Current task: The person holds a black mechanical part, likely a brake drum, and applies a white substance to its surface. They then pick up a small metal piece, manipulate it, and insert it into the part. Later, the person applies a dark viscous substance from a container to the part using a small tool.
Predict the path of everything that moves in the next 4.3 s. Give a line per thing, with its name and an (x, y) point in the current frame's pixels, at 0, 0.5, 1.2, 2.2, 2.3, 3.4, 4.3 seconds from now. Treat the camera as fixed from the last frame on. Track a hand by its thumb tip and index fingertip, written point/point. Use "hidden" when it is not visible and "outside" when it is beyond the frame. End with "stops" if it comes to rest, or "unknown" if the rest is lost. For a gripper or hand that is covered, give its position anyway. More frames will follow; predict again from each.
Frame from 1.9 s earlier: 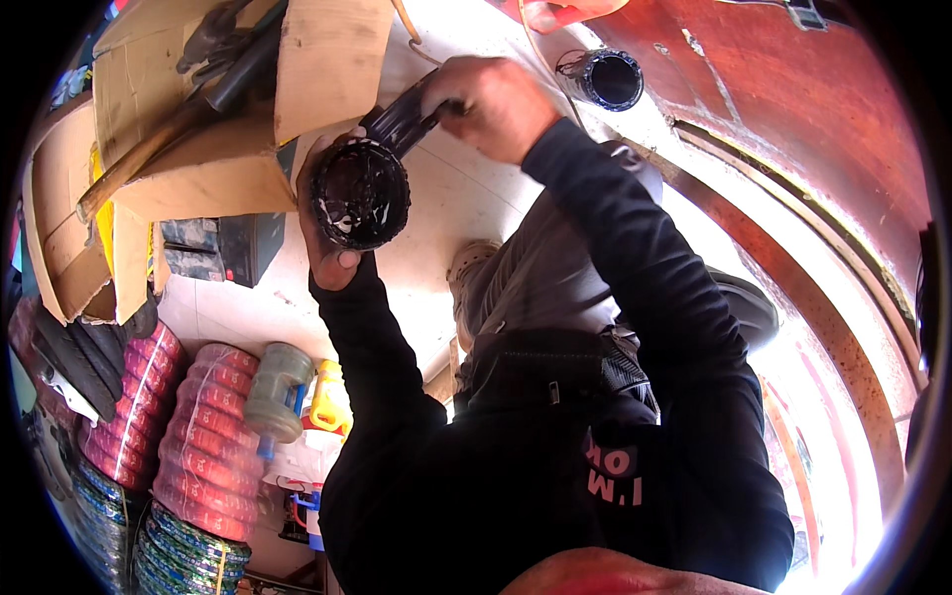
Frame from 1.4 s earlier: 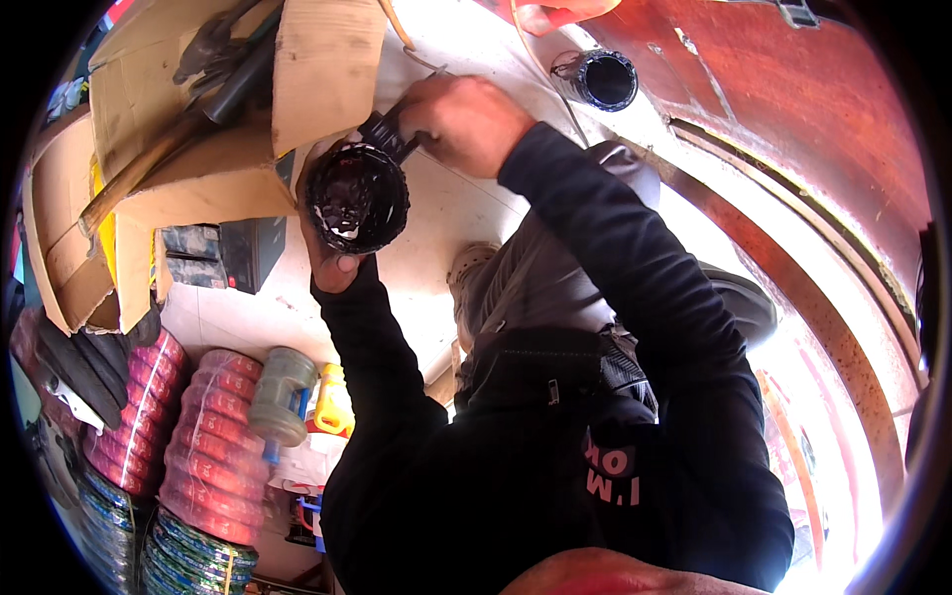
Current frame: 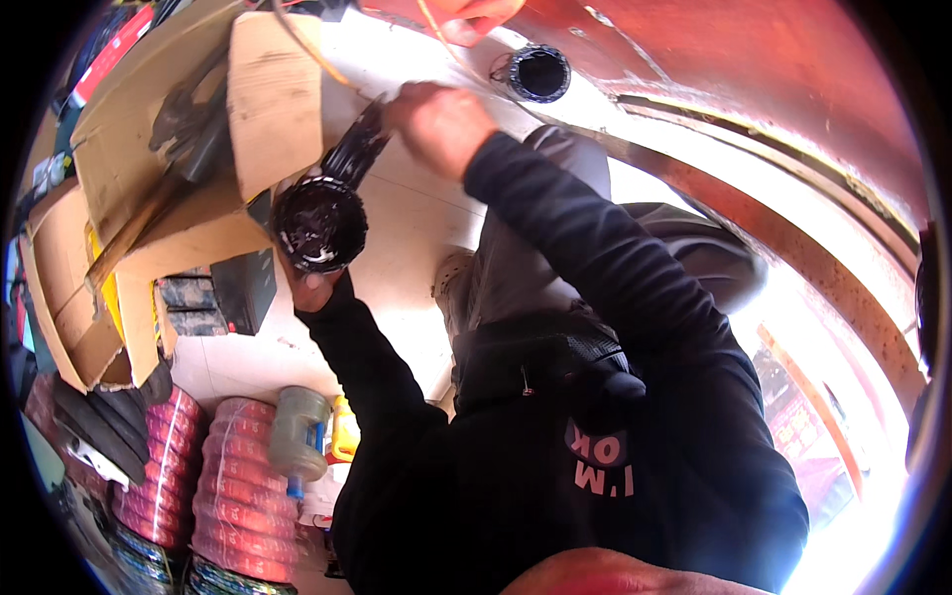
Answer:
round lid coated in black paint: (320, 225) (324, 220) (319, 227) (415, 223) (420, 225) (470, 129) (457, 135)
open can of black paint: (535, 73) (535, 73) (535, 73) (535, 73) (535, 73) (535, 73) (556, 75)
small applicator stick: (508, 89) (551, 66) (564, 59) (553, 70) (550, 76) (589, 78) (617, 71)
left hand: (315, 281)/(288, 191) (313, 280)/(286, 189) (308, 282)/(278, 196) (378, 249)/(404, 183) (384, 242)/(409, 188) (475, 141)/(453, 117) (581, 108)/(534, 41)
right hand: (420, 126)/(405, 118) (554, 67)/(551, 60) (563, 65)/(563, 59) (558, 80)/(561, 72) (558, 83)/(561, 74) (587, 80)/(590, 77) (619, 82)/(623, 76)

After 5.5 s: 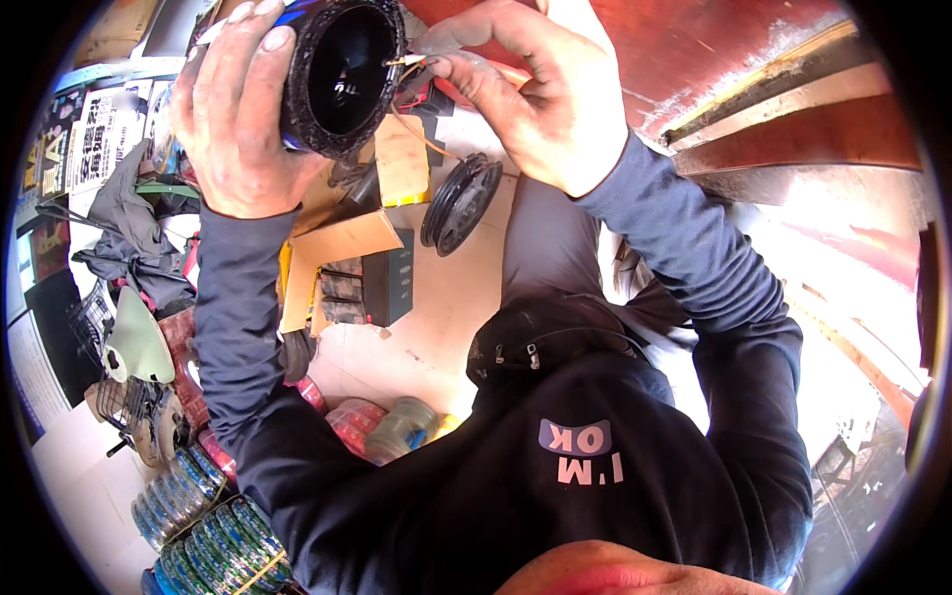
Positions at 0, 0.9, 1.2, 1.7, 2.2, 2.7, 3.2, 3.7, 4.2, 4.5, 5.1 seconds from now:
open can of black paint: (339, 71) (364, 138) (355, 160) (330, 199) (383, 262) (411, 246) (422, 251) (421, 252) (419, 265) (419, 271) (425, 269)
small applicator stick: (408, 61) (403, 143) (397, 146) (457, 145) (492, 167) (486, 165) (483, 168) (483, 165) hidden hidden hidden
left hand: (356, 101)/(297, 14) (404, 158)/(326, 103) (385, 176)/(314, 129) (377, 209)/(287, 189) (444, 269)/(353, 251) (462, 249)/(370, 256) (468, 255)/(383, 259) (465, 255)/(382, 260) (459, 268)/(379, 270) (459, 275)/(380, 277) (465, 275)/(391, 274)
right hand: (465, 57)/(445, 38) (422, 127)/(403, 118) (418, 145)/(403, 143) (468, 141)/(464, 140) (498, 163)/(494, 161) (489, 167)/(486, 160) (491, 165)/(486, 164) (488, 165)/(485, 160) (487, 173)/(482, 167) (482, 183)/(475, 179) (481, 190)/(475, 185)

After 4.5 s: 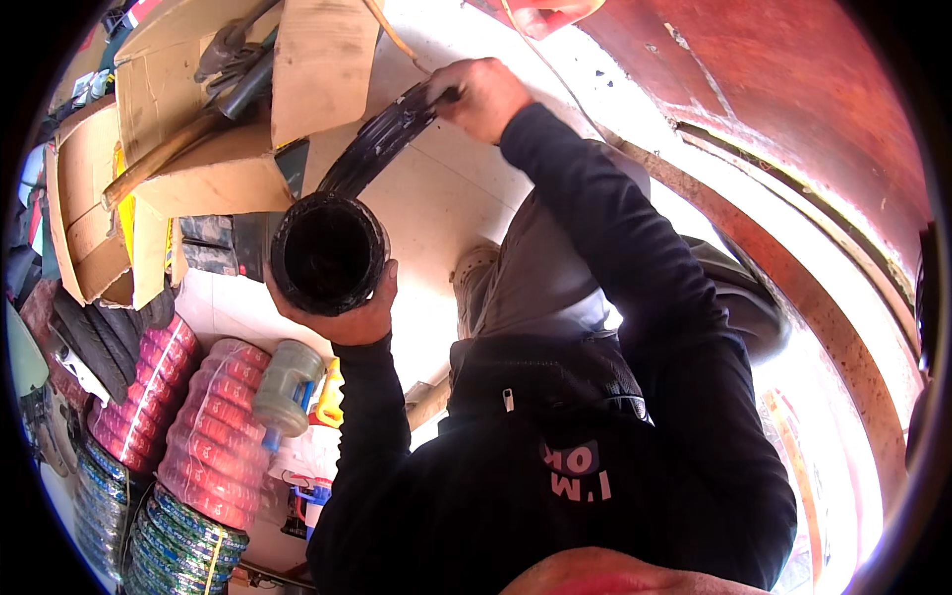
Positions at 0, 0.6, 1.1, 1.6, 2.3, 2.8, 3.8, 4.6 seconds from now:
open can of black paint: (329, 253) (336, 244) (339, 234) (347, 229) (364, 230) (373, 223) (341, 247) (336, 261)
left hand: (391, 259)/(265, 268) (397, 254)/(280, 254) (396, 246)/(287, 243) (402, 243)/(295, 236) (429, 250)/(305, 232) (435, 247)/(311, 224) (402, 258)/(287, 253) (396, 275)/(290, 271)
right hand: (445, 105)/(435, 95) (446, 121)/(438, 109) (457, 120)/(452, 110) (468, 118)/(462, 103) (479, 113)/(469, 100) (502, 100)/(498, 87) (435, 136)/(430, 125) (373, 177)/(368, 167)

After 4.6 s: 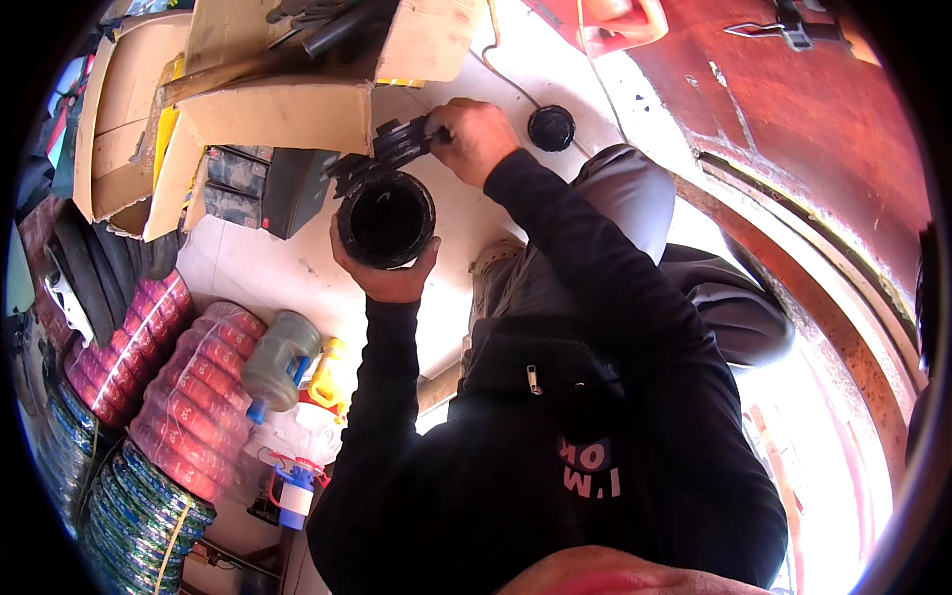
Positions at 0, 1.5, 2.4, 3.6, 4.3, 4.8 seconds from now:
black wheel rim: (384, 152) (384, 152) (384, 152) (384, 152) (412, 214) (553, 266)
open can of black paint: (385, 219) (250, 300) (245, 291) (379, 255) stops
small applicator stick: hidden hidden hidden hidden (534, 218) (719, 499)
left hand: (441, 243)/(334, 220) (302, 311)/(185, 305) (310, 284)/(205, 309) (403, 277)/(348, 291) (385, 262)/(362, 226) (452, 401)/(474, 417)
right hand: (434, 148)/(431, 137) (311, 261)/(301, 256) (396, 173)/(391, 168) (408, 164)/(396, 157) (556, 240)/(556, 225) (733, 491)/(743, 496)

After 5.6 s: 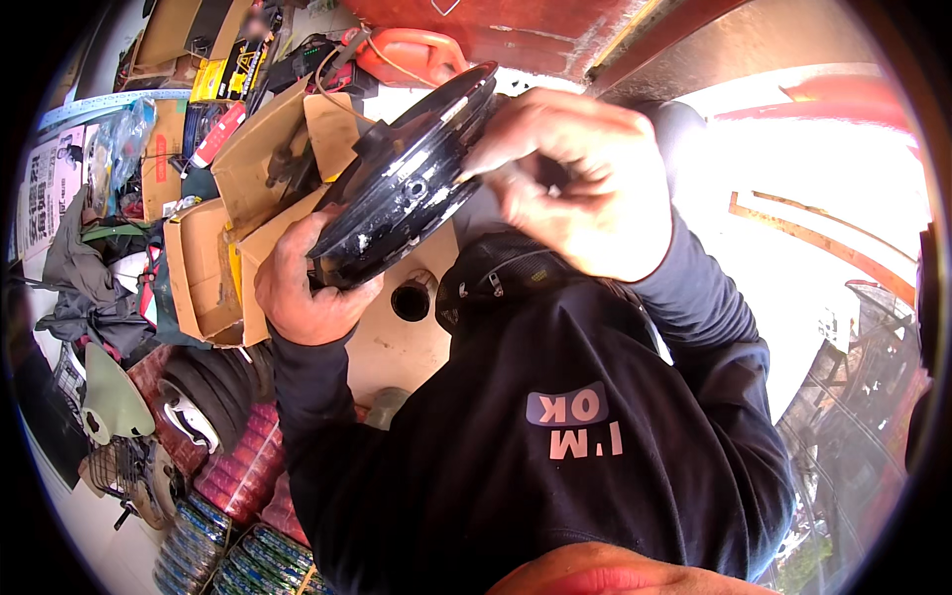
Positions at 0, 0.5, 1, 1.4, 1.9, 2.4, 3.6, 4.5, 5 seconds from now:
black wheel rim: (405, 174) (408, 171) (389, 167) (395, 168) (396, 164) (395, 157) (384, 159) (403, 151) (391, 148)
small applicator stick: (466, 176) (497, 129) (471, 142) (500, 133) (504, 138) (486, 169) (478, 179) (530, 105) (489, 149)
left hand: (369, 257)/(324, 213) (368, 254)/(314, 214) (357, 251)/(297, 214) (358, 259)/(297, 223) (360, 252)/(305, 224) (369, 242)/(307, 221) (377, 227)/(319, 203) (377, 226)/(317, 189) (368, 226)/(311, 192)
right hand: (515, 172)/(486, 165) (541, 127)/(521, 113) (520, 135)/(499, 125) (539, 143)/(518, 124) (543, 136)/(530, 117) (543, 159)/(517, 146) (537, 184)/(508, 169) (571, 119)/(552, 90) (548, 139)/(520, 132)

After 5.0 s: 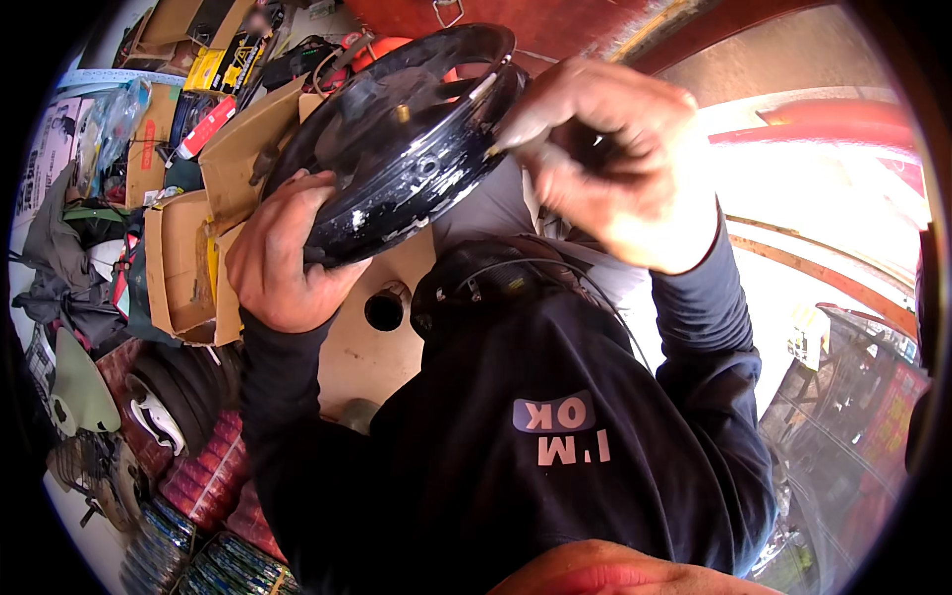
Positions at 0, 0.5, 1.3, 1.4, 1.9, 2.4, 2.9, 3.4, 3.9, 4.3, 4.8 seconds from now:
black wheel rim: (396, 144) (362, 121) (339, 118) (337, 117) (343, 116) (347, 107) (371, 101) (367, 97) (397, 142) (381, 222) (356, 153)
small applicator stick: (495, 149) (450, 174) hidden hidden hidden hidden (536, 78) (408, 183) (501, 25) (481, 47) (476, 126)
left hand: (363, 220)/(318, 176) (351, 197)/(302, 160) (339, 185)/(298, 145) (338, 182)/(298, 141) (347, 179)/(304, 136) (349, 171)/(307, 129) (339, 169)/(301, 126) (335, 165)/(305, 119) (366, 143)/(353, 121) (294, 211)/(360, 148) (398, 249)/(358, 135)
right hand: (549, 145)/(526, 135) (517, 178)/(482, 163) (480, 192)/(441, 173) (481, 203)/(442, 175) (469, 197)/(428, 173) (463, 209)/(420, 178) (567, 95)/(572, 76) (473, 183)/(447, 165) (527, 36)/(515, 14) (509, 55)/(501, 40) (522, 132)/(515, 110)

